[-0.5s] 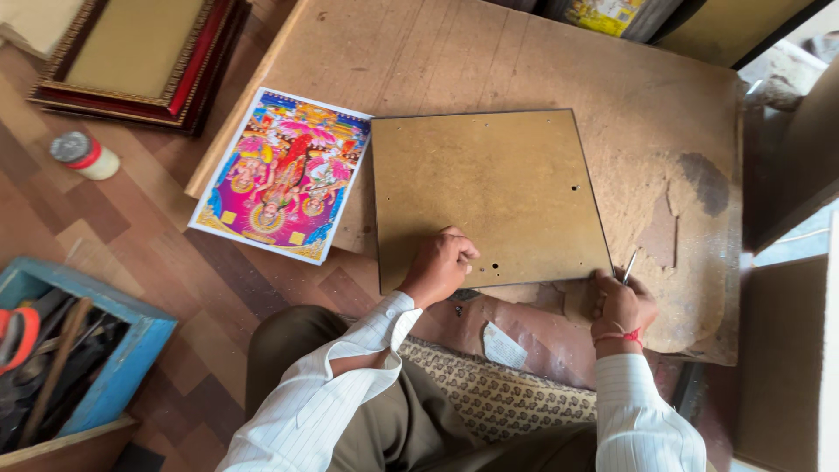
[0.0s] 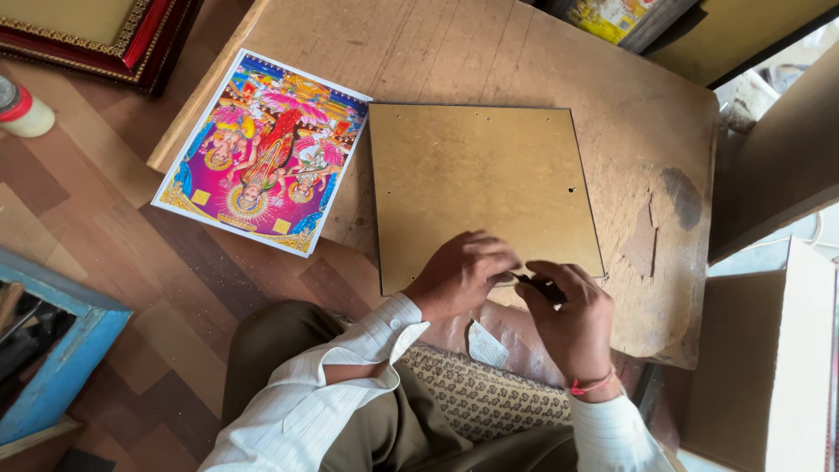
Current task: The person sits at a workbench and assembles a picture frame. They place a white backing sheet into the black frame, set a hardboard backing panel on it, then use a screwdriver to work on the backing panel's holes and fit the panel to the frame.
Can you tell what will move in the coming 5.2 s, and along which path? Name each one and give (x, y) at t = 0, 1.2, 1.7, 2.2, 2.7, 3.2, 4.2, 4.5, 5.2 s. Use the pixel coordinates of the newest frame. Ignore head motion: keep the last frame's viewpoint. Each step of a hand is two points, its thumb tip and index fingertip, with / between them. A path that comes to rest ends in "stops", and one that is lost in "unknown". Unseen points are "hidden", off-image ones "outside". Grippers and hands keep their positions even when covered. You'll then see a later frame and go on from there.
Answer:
small black-handled screwdriver: (544, 287) (523, 258) (526, 259) (527, 257) (520, 253) (530, 257) (529, 254) (527, 256) (517, 253)
left hand: (502, 271)/(517, 264) (494, 266)/(497, 261) (496, 266)/(503, 259) (495, 266)/(505, 258) (494, 263)/(501, 257) (496, 267)/(504, 259) stops
right hand: (525, 286)/(536, 265) (511, 261)/(522, 238) (516, 260)/(523, 243) (509, 257)/(527, 247) (515, 256)/(522, 228) (510, 254)/(527, 242) (510, 253)/(530, 242) (513, 248)/(520, 238) (514, 253)/(512, 238)

